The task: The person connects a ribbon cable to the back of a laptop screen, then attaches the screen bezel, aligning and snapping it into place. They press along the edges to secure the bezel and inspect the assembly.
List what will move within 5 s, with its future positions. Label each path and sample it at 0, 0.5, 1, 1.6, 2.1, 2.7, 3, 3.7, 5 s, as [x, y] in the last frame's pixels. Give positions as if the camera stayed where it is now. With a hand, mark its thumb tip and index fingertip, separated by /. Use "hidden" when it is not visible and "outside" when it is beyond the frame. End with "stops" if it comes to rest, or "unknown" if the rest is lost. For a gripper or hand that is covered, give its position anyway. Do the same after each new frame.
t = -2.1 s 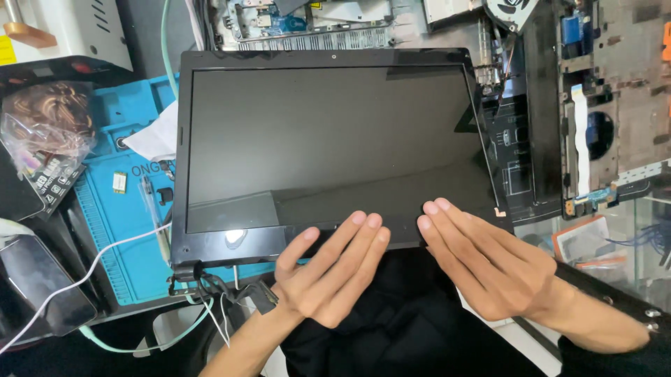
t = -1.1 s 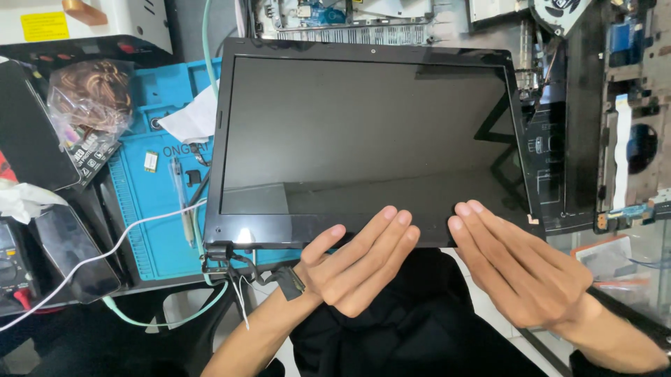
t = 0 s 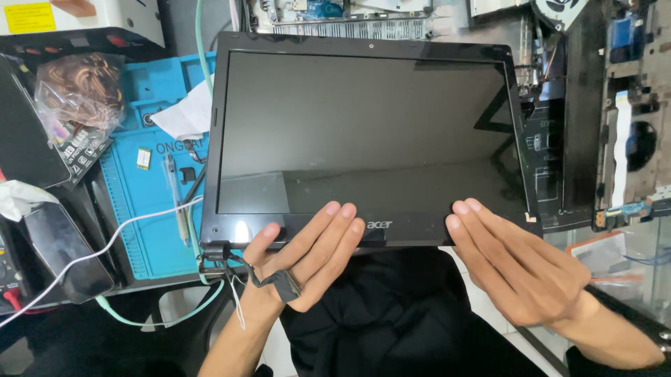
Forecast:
black Acer laptop screen assembly with bezel: [367, 138] [367, 139] [366, 139] [367, 142] [367, 144] [371, 144] [369, 145] [361, 143] [362, 154]
left hand: [342, 230]/[357, 223] [342, 229]/[358, 224] [360, 235]/[371, 224] [384, 239]/[400, 223] [357, 239]/[368, 226] [341, 240]/[357, 225] [313, 244]/[328, 230] [311, 250]/[324, 236] [227, 244]/[218, 247]
right hand: [469, 225]/[458, 209] [439, 233]/[425, 214] [432, 232]/[415, 218] [432, 240]/[416, 221] [437, 237]/[421, 218] [415, 239]/[398, 223] [406, 237]/[390, 223] [356, 238]/[342, 221] [393, 243]/[366, 225]

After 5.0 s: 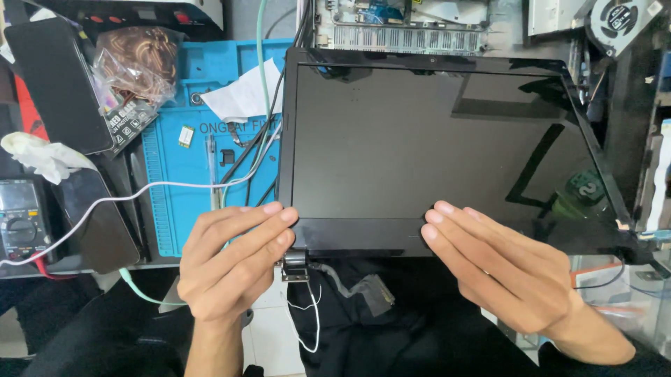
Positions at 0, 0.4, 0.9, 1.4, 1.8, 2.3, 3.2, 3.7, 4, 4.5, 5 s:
black Acer laptop screen assembly with bezel: [446, 150] [439, 147] [431, 142] [436, 141] [438, 138] [445, 141] [439, 143] [438, 139] stops
left hand: [289, 224]/[285, 227] [278, 221]/[272, 222] [302, 234]/[286, 237] [297, 230]/[290, 233] [294, 223]/[285, 228] [306, 235]/[291, 237] [301, 236]/[289, 236] [304, 240]/[291, 234] [308, 234]/[292, 233] [301, 230]/[292, 232] [300, 229]/[293, 230]
right hand: [463, 241]/[438, 220] [465, 235]/[436, 219] [456, 219]/[440, 216] [455, 218]/[437, 214] [389, 229]/[372, 209] [348, 235]/[342, 222] [329, 239]/[323, 226] [313, 242]/[301, 226] [304, 249]/[304, 233] [315, 252]/[303, 232] [305, 246]/[306, 235]

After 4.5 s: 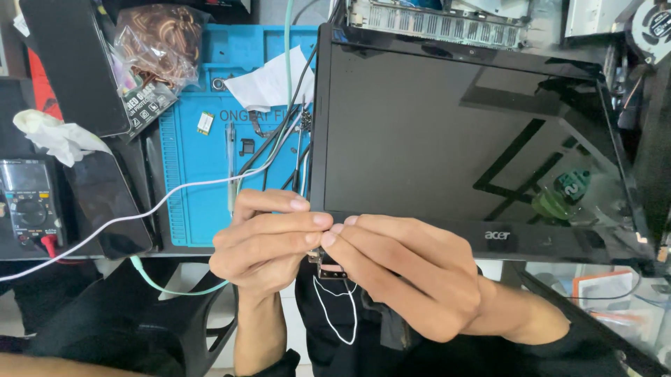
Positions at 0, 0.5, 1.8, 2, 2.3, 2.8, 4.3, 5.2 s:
left hand: [324, 228]/[317, 230] [322, 227]/[317, 228] [320, 230]/[313, 234] [319, 234]/[314, 235] [319, 233]/[312, 236] [322, 234]/[311, 237] [310, 233]/[307, 235] [315, 231]/[307, 236]
right hand: [346, 252]/[339, 231] [336, 246]/[340, 234] [336, 267]/[337, 238] [330, 279]/[346, 249] [349, 272]/[353, 256] [347, 264]/[335, 241] [340, 264]/[333, 240] [336, 264]/[329, 243]

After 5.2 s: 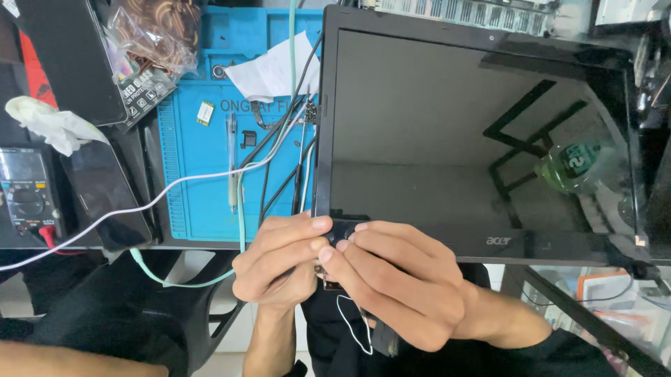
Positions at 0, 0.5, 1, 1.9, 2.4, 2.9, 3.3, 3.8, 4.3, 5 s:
black Acer laptop screen assembly with bezel: [488, 136] [486, 138] [487, 136] [487, 150] [460, 143] [460, 141] [458, 140] [458, 143] stops
left hand: [319, 230]/[311, 236] [318, 232]/[308, 234] [319, 227]/[309, 234] [303, 245]/[305, 230] [297, 232]/[310, 232] [317, 226]/[320, 246] [315, 220]/[307, 245] [320, 217]/[303, 234] stops
right hand: [341, 268]/[334, 248] [345, 260]/[339, 242] [347, 263]/[338, 246] [370, 248]/[361, 234] [358, 256]/[350, 237] [372, 241]/[367, 226] [369, 236]/[362, 222] [367, 235]/[360, 224] [359, 240]/[346, 222] [360, 238]/[339, 219]

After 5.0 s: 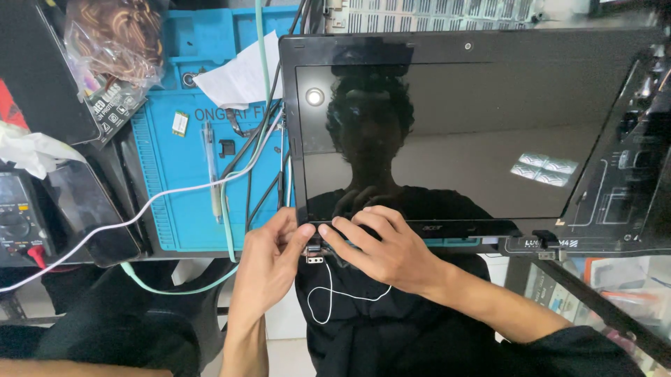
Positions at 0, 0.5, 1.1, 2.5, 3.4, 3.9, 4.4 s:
black Acer laptop screen assembly with bezel: [451, 143] [451, 144] [450, 145] [447, 158] [438, 147] stops
left hand: [311, 225]/[296, 240] [309, 221]/[298, 236] [305, 220]/[303, 226] [295, 126]/[292, 133] [287, 53]/[291, 77] [270, 57]/[280, 78] [266, 46]/[271, 78]
right hand: [350, 244]/[326, 227] [350, 243]/[323, 226] [345, 244]/[323, 225] [350, 253]/[321, 229] [373, 258]/[354, 236] [580, 171]/[581, 157] [620, 143]/[599, 152]

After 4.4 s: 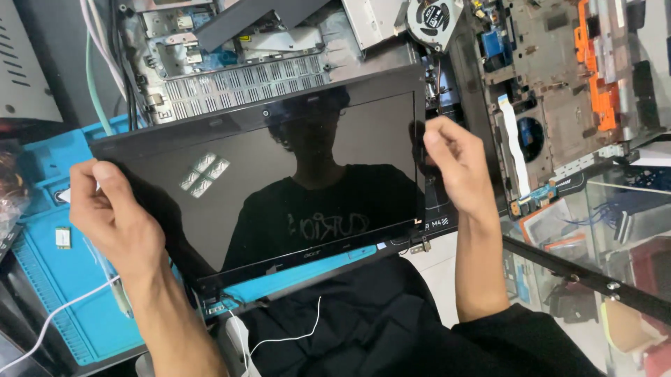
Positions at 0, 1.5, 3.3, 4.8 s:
black Acer laptop screen assembly with bezel: [287, 184] [273, 180] [238, 163] [272, 173]
left hand: [104, 163]/[126, 183] [58, 168]/[95, 195] [83, 217]/[77, 193] [73, 260]/[83, 234]
right hand: [426, 134]/[422, 144] [408, 141]/[399, 147] [411, 202]/[393, 197] [393, 199]/[385, 202]

